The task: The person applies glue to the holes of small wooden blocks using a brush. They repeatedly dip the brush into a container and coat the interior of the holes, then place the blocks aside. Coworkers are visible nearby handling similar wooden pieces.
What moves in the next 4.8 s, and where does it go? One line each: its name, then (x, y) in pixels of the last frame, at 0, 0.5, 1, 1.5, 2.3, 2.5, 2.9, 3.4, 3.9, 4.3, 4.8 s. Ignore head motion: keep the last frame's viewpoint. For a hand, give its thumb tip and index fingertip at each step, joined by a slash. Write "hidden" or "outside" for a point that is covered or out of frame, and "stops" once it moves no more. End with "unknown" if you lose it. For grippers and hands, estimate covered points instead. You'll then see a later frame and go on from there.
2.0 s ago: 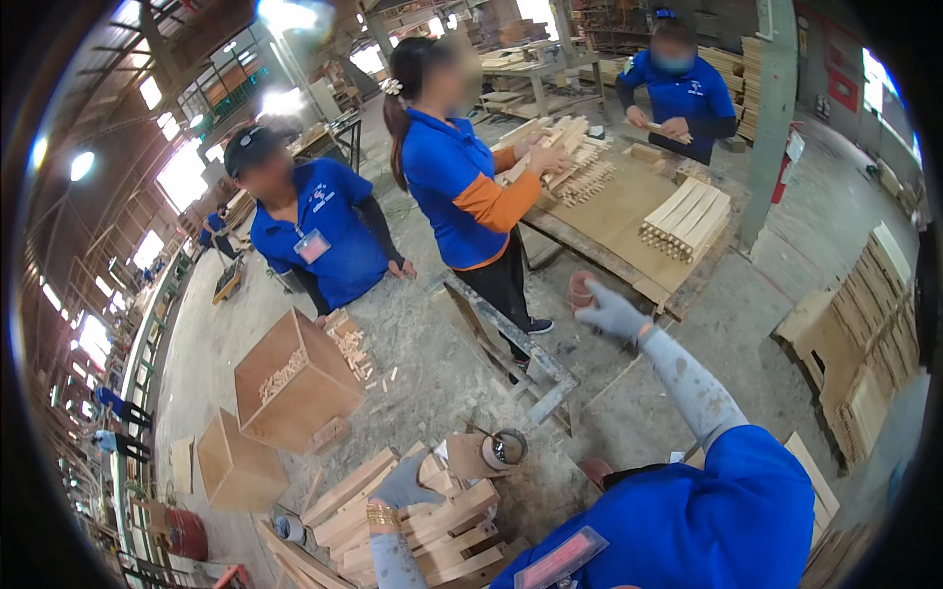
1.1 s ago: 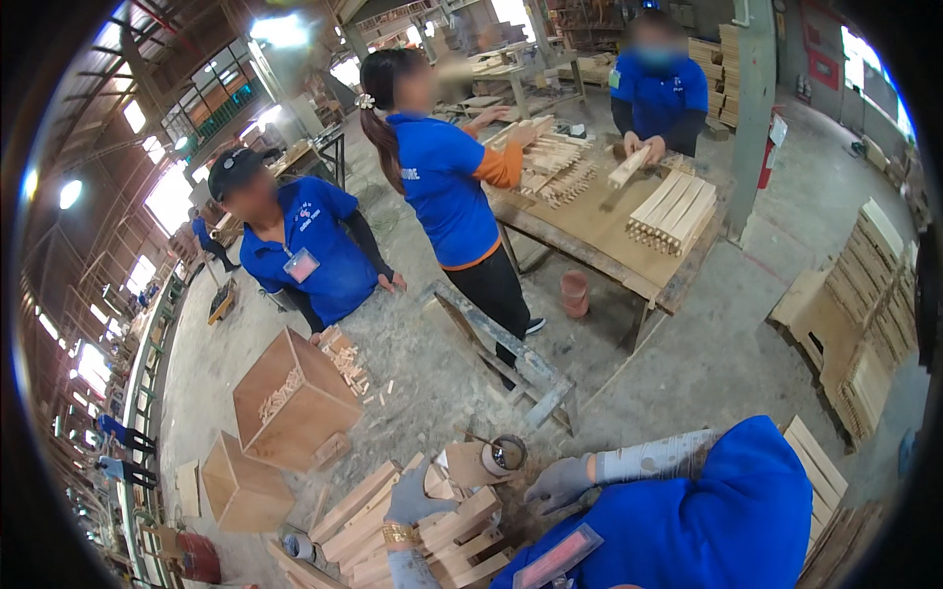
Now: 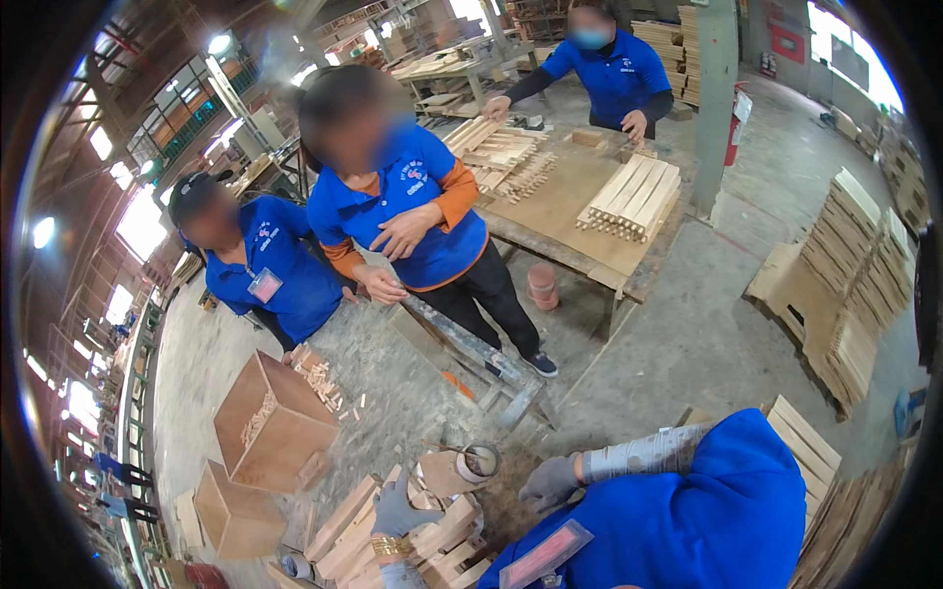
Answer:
wooden leg with drilled end holes: (418, 496) (417, 499) (416, 496) (415, 497) (416, 494) (415, 504) (411, 496) (404, 499) (359, 552) (322, 556) outside
wooden leg with drilled end holes: (432, 502) (431, 505) (430, 503) (430, 504) (431, 500) (431, 508) (421, 493) (415, 493) (364, 532) (325, 526) (329, 476)
left hand: (443, 515)/(404, 469) (445, 519)/(403, 476) (443, 517)/(403, 475) (443, 517)/(403, 475) (443, 514)/(401, 470) (443, 521)/(401, 479) (430, 502)/(393, 475) (424, 503)/(396, 480) (380, 547)/(336, 535) (338, 545)/(300, 535) outside
right hand: (538, 512)/(523, 500) (529, 524)/(516, 513) (523, 518)/(511, 506) (531, 520)/(519, 508) (539, 524)/(523, 512) (539, 529)/(523, 519) (492, 514)/(478, 502) (437, 505)/(423, 485) (378, 539)/(352, 517) (332, 538)/(303, 514) (299, 407)/(289, 382)

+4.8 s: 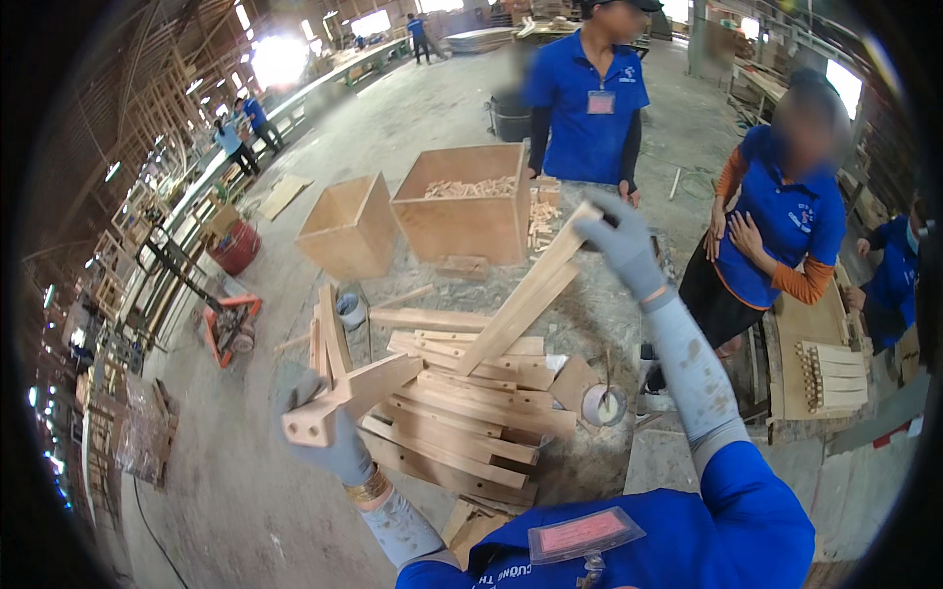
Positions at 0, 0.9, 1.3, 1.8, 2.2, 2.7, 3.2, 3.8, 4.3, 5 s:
wooden leg with drilled end holes: (354, 395) (346, 378) (560, 268) (585, 280) (561, 293) (575, 282) (578, 235) (576, 233) (565, 242) (556, 237)
wooden leg with drilled end holes: (528, 294) (527, 213) (606, 264) (621, 282) (622, 285) (609, 282) (601, 268) (593, 250) (581, 260) (575, 256)
long thin glue brush: (607, 378) (607, 378) (607, 378) (607, 378) (607, 378) (607, 378) (607, 378) (607, 378) (606, 378) (635, 416)
left hand: (338, 402)/(287, 387) (302, 396)/(272, 372) (564, 252)/(548, 203) (589, 253)/(572, 212) (557, 240)/(546, 214) (559, 217)/(543, 201) (605, 256)/(566, 202) (609, 251)/(575, 221) (600, 260)/(559, 224) (592, 257)/(550, 225)
right hand: (581, 225)/(585, 199) (535, 161)/(537, 122) (601, 234)/(599, 192) (605, 244)/(611, 198) (606, 257)/(610, 209) (588, 259)/(595, 216) (594, 268)/(603, 223) (622, 289)/(625, 262) (600, 376)/(609, 379) (643, 412)/(634, 422)

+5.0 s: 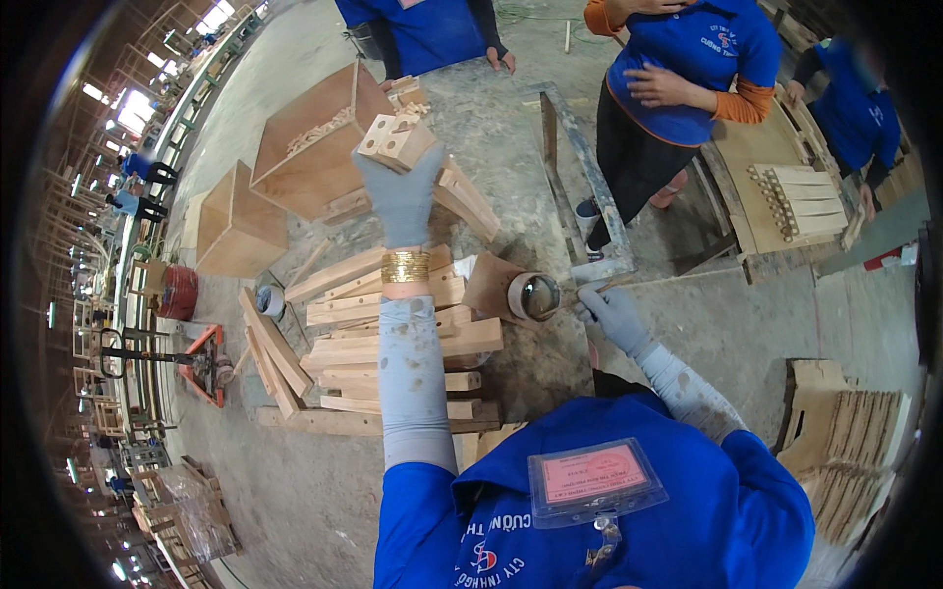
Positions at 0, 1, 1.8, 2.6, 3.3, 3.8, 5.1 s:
wooden leg with drilled end holes: (389, 143) (420, 149) (418, 156) (462, 160) (463, 163) (438, 159) (442, 156)
wooden leg with drilled end holes: (420, 153) (445, 159) (442, 166) (481, 148) (483, 150) (455, 147) (459, 142)
long thin glue brush: (575, 299) (591, 285) (604, 265) (442, 41) (431, 58) (578, 113) (605, 104)
left hand: (438, 146)/(381, 134) (471, 164)/(413, 141) (470, 168)/(417, 145) (504, 175)/(456, 143) (508, 170)/(461, 143) (488, 172)/(437, 144) (487, 168)/(439, 139)
right hand: (583, 292)/(578, 304) (594, 271)/(591, 279) (608, 255)/(601, 260) (417, 67)/(455, 61) (411, 73)/(449, 71) (554, 112)/(562, 129) (612, 86)/(597, 105)

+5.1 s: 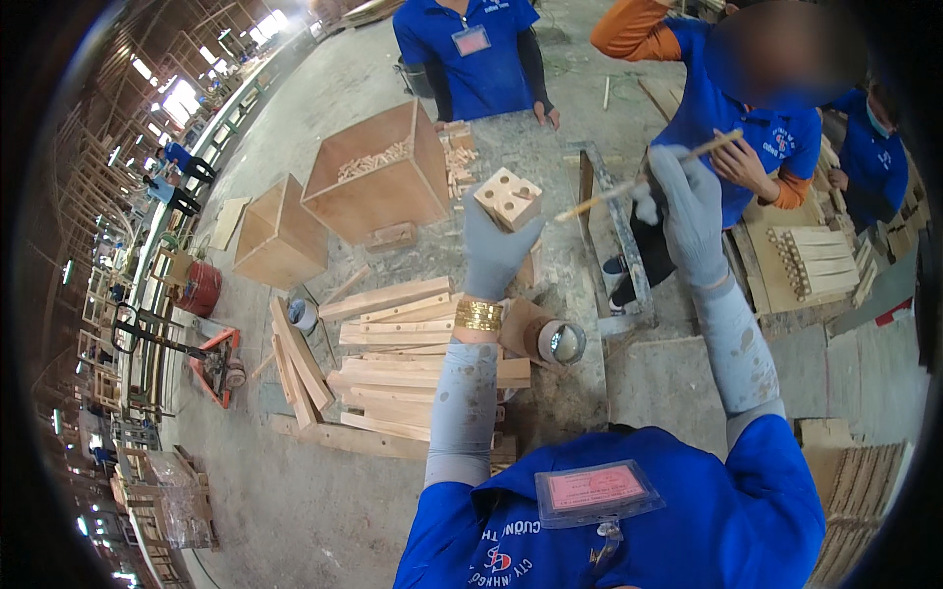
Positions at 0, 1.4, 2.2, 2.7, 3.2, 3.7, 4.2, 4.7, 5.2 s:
long thin glue brush: (648, 175) (611, 251) (614, 313) (573, 103) (490, 128) (531, 94) (517, 126) (582, 116) (583, 329)
right hand: (655, 159)/(641, 175) (598, 259)/(602, 262) (610, 304)/(607, 320) (558, 97)/(555, 113) (470, 145)/(494, 141) (501, 104)/(520, 116) (498, 152)/(524, 147) (558, 117)/(563, 129) (575, 333)/(583, 333)

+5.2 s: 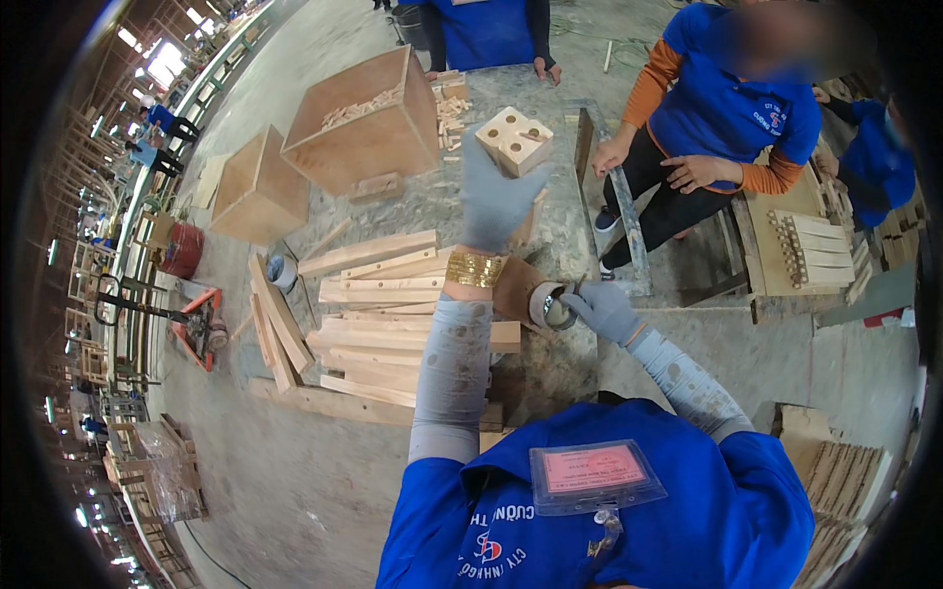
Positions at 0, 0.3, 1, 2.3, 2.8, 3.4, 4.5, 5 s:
wooden leg with drilled end holes: (507, 146) (511, 149) (512, 154) (441, 191) (365, 282) (421, 416) (429, 387) (432, 376)
wooden leg with drilled end holes: (523, 135) (528, 140) (531, 142) (466, 155) (353, 194) (420, 378) (427, 350) (431, 337)
long thin glue brush: (578, 296) (590, 291) (617, 69) (580, 177) (566, 212) (595, 302) (640, 225) (664, 229)
left hand: (547, 170)/(503, 130) (549, 171)/(508, 132) (552, 173)/(508, 135) (352, 178)/(344, 134) (403, 333)/(319, 282) (398, 441)/(372, 403) (398, 410)/(376, 370) (415, 386)/(379, 369)
right hand: (569, 300)/(577, 301) (580, 297)/(587, 302) (593, 64)/(585, 74) (570, 249)/(575, 174) (570, 283)/(542, 180) (590, 310)/(584, 306) (647, 214)/(635, 224) (648, 250)/(639, 242)

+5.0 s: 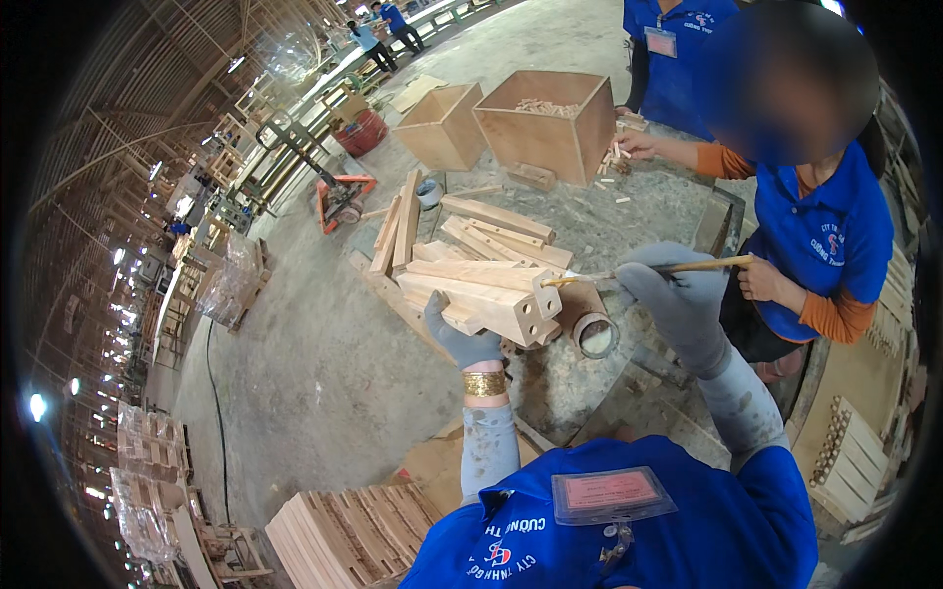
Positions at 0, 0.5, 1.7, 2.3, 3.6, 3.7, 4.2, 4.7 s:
wooden leg with drilled end holes: (471, 305) (470, 303) (492, 278) (493, 275) (480, 288) (481, 286) (491, 284) (503, 271)
wooden leg with drilled end holes: (489, 280) (489, 275) (510, 252) (512, 249) (500, 263) (500, 259) (506, 258) (516, 249)
long thin glue brush: (648, 271) (666, 264) (664, 258) (665, 266) (634, 351) (641, 357) (680, 298) (665, 288)
left hand: (454, 299)/(444, 279) (445, 296)/(443, 278) (464, 267)/(466, 250) (477, 265)/(470, 248) (448, 273)/(451, 261) (447, 271)/(454, 257) (490, 275)/(459, 260) (485, 258)/(477, 244)
right hand: (625, 277)/(623, 269) (657, 258)/(646, 258) (646, 260)/(640, 256) (639, 271)/(634, 265) (626, 357)/(626, 352) (630, 361)/(628, 357) (692, 296)/(681, 293) (653, 292)/(654, 279)

